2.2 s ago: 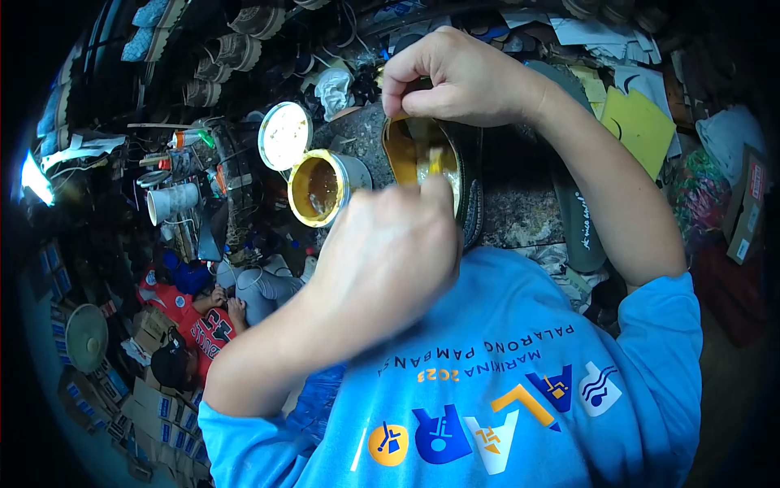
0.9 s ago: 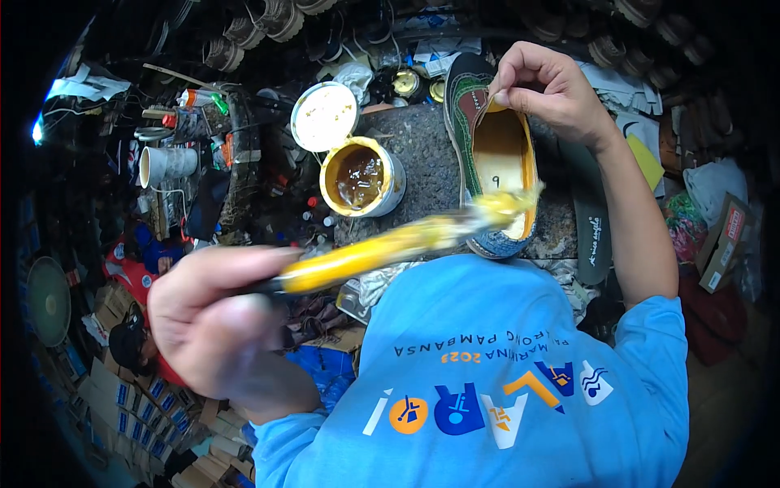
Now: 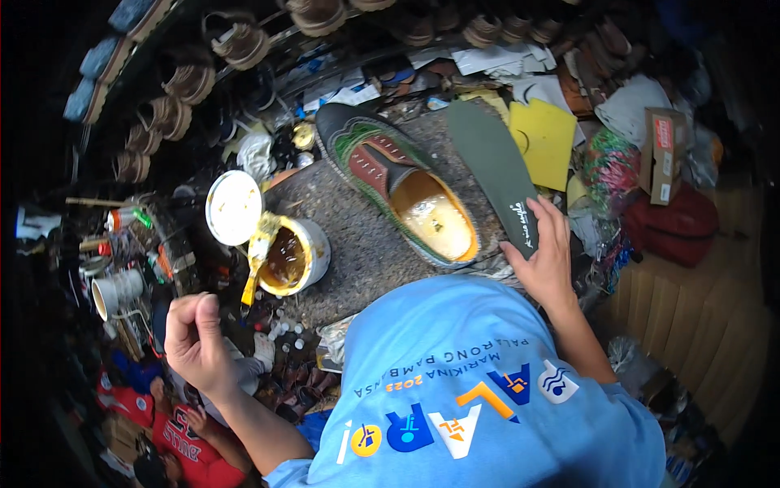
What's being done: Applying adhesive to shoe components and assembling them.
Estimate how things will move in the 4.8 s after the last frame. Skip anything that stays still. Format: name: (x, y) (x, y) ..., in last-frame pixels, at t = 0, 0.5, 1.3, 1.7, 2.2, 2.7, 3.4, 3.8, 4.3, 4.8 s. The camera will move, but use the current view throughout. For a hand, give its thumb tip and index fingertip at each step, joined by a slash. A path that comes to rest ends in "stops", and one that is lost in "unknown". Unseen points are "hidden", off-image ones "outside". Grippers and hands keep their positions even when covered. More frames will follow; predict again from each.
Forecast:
green and brown brogue shoe: (396, 185) (396, 185) (455, 222) (392, 157) (450, 219) (393, 162) (378, 167) (376, 150) (379, 158) (370, 177)
dark green insole: (497, 173) (464, 158) (319, 140) (327, 166) (326, 127) (373, 183) (374, 208) (357, 196) (363, 186) (391, 222)
left hand: (207, 299)/(207, 302) (358, 200)/(412, 141) (388, 232)/(391, 215) (404, 241)/(399, 232) (404, 225)/(424, 201) (312, 160)/(376, 129) (356, 271)/(385, 167) (367, 213)/(381, 179) (375, 241)/(391, 102) (358, 300)/(388, 271)
right hand: (509, 247)/(533, 200) (517, 259)/(631, 188) (447, 283)/(471, 239) (448, 284)/(471, 237) (456, 267)/(441, 256) (401, 268)/(391, 244) (403, 269)/(395, 255) (398, 274)/(393, 261) (402, 273)/(401, 266) (400, 275)/(393, 268)

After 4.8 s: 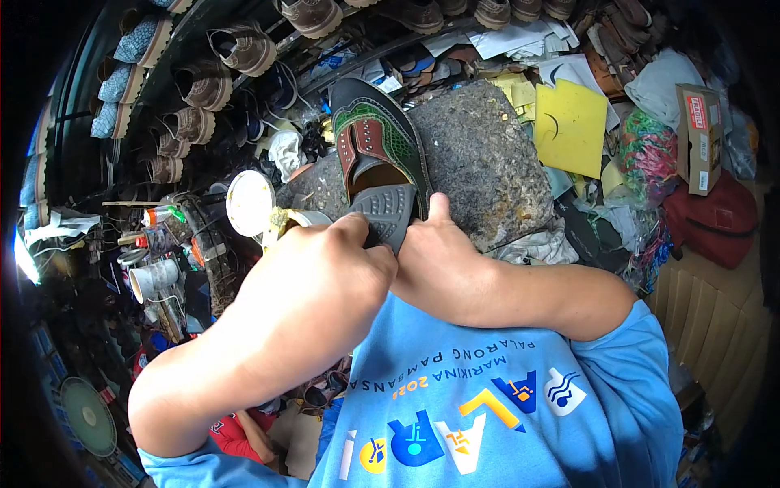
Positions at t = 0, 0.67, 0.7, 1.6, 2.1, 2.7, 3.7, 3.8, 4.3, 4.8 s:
green and brown brogue shoe: (380, 168) (382, 167) (383, 167) (383, 166) (382, 165) (387, 166) (385, 164) (384, 158) (391, 158) (391, 155)
dark green insole: (384, 213) (373, 228) (377, 230) (387, 190) (387, 202) (391, 200) (391, 199) (396, 198) (393, 195) hidden
left hand: (331, 289)/(364, 262) (321, 257)/(389, 209) (326, 260)/(397, 206) (344, 249)/(381, 220) (337, 271)/(373, 225) (353, 194)/(368, 174) (419, 229)/(383, 208) (449, 196)/(392, 169) (384, 200)/(383, 187) (393, 190)/(387, 182)
right hand: (398, 265)/(392, 258) (400, 261)/(392, 245) (400, 261)/(392, 247) (393, 260)/(393, 262) (401, 274)/(403, 274) (389, 256)/(381, 238) (375, 267)/(357, 246) (375, 264)/(358, 246) (393, 251)/(388, 239) (391, 251)/(394, 251)

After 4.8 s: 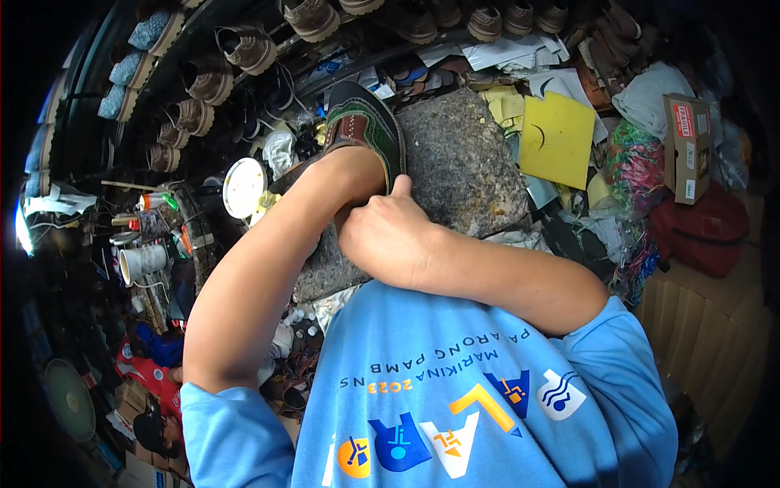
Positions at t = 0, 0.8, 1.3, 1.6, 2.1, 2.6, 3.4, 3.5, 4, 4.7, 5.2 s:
green and brown brogue shoe: (372, 149) (369, 145) (370, 147) (367, 145) (368, 143) (389, 138) (373, 151) (365, 155) (376, 164) (378, 157) (369, 153)
dark green insole: hidden hidden hidden (366, 184) (365, 184) (378, 177) (382, 188) (371, 189) (390, 195) (408, 190) (396, 179)
left hand: (373, 185)/(369, 177) (379, 169)/(373, 146) (384, 168)/(376, 135) (383, 154)/(375, 121) (382, 151)/(373, 113) (356, 156)/(353, 119) (335, 201)/(359, 187) (301, 217)/(327, 189) (394, 259)/(391, 255) (379, 225)/(377, 217) (356, 223)/(362, 213)
right hand: (367, 242)/(370, 242) (367, 234)/(370, 233) (369, 237)/(373, 235) (366, 242)/(371, 244) (368, 238)/(373, 239) (362, 236)/(366, 233) (391, 246)/(389, 240) (388, 240)/(390, 236) (427, 198)/(425, 196) (422, 246)/(421, 244) (434, 229)/(422, 215)

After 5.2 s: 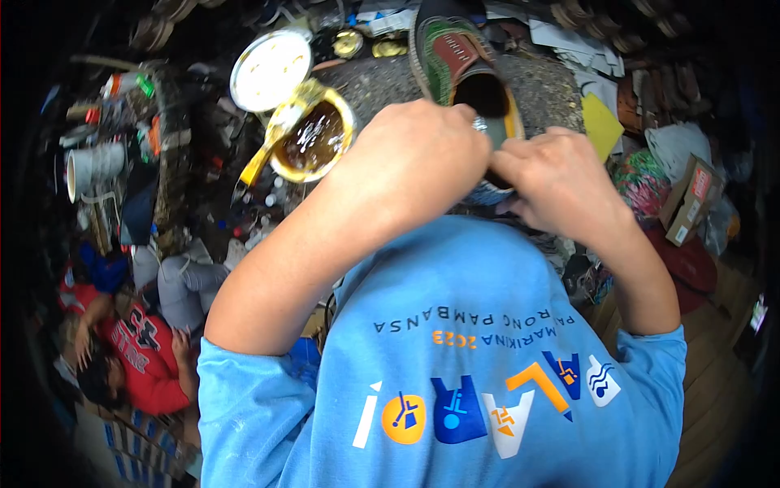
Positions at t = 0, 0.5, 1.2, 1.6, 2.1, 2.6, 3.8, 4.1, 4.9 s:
green and brown brogue shoe: (473, 88) (460, 99) (473, 97) (470, 99) (470, 94) (468, 94) (470, 102) (475, 94) (475, 102)
yellow-handled glue brush: (274, 139) (274, 139) (235, 180) (300, 160) (293, 152) (294, 223) (482, 140) (486, 129) (474, 124)
dark green insole: (487, 128) (469, 145) (489, 148) (489, 151) (491, 146) (486, 138) (492, 156) (497, 148) (489, 149)
left hand: (435, 160)/(441, 150) (256, 173)/(236, 116) (228, 177)/(217, 176) (276, 154)/(285, 154) (274, 139)/(284, 154) (238, 203)/(251, 222) (482, 153)/(484, 151) (478, 146)/(482, 144) (465, 151)/(470, 146)
right hand: (512, 194)/(511, 178) (495, 206)/(491, 197) (484, 233)/(490, 193) (506, 111)/(509, 78) (505, 89)/(497, 66) (495, 76)/(501, 72) (499, 92)/(468, 84) (507, 88)/(472, 80) (495, 83)/(456, 75)

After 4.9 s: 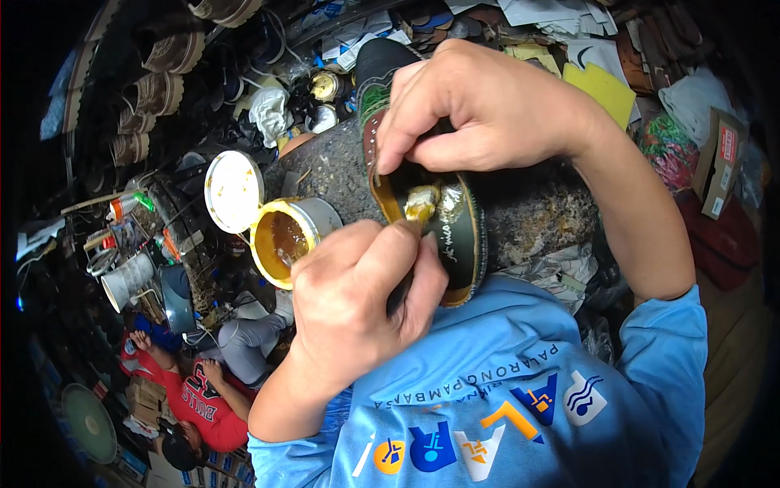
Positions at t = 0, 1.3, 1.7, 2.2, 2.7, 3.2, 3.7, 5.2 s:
green and brown brogue shoe: (420, 177) (420, 177) (417, 175) (414, 165) (404, 142) (411, 176) (421, 177) (421, 176)
yellow-handled glue brush: (417, 216) (431, 223) (428, 222) (409, 230) hidden hidden hidden (425, 234)
dark green insole: (448, 226) (457, 223) (456, 223) (460, 210) (460, 195) (443, 210) (450, 227) (446, 232)
left hand: (411, 254)/(413, 250) (426, 239)/(423, 241) (431, 251)/(428, 257) (413, 230)/(416, 225) (416, 224)/(418, 217) (424, 269)/(429, 260) (414, 282)/(432, 260) (408, 304)/(437, 278)
right hand: (431, 153)/(387, 157) (439, 155)/(406, 160) (430, 149)/(397, 154) (453, 150)/(418, 158) (455, 147)/(417, 158) (450, 155)/(415, 163) (439, 160)/(405, 166) (412, 159)/(391, 164)

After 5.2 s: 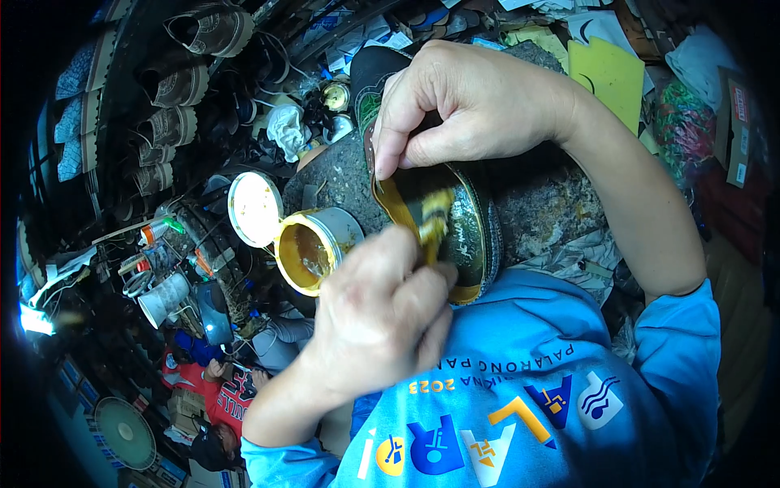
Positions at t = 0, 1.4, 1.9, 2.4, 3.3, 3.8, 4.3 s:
green and brown brogue shoe: (424, 177) (411, 171) (419, 171) (425, 175) (418, 176) (408, 174) (408, 176)
yellow-handled glue brush: (431, 234) (438, 221) (444, 243) (436, 246) (441, 260) (425, 206) hidden
dark green insole: (456, 229) (450, 210) (453, 210) (457, 229) (447, 222) (448, 214) (438, 212)
left hand: (421, 305)/(446, 277) (449, 254)/(448, 251) (443, 271)/(445, 264) (439, 314)/(449, 277) (427, 328)/(441, 303) (427, 225)/(423, 224) (437, 283)/(439, 274)
right hand: (410, 161)/(391, 169) (427, 155)/(399, 165) (418, 153)/(390, 162) (419, 154)/(385, 164) (416, 154)/(388, 163) (432, 157)/(406, 165) (438, 161)/(409, 169)

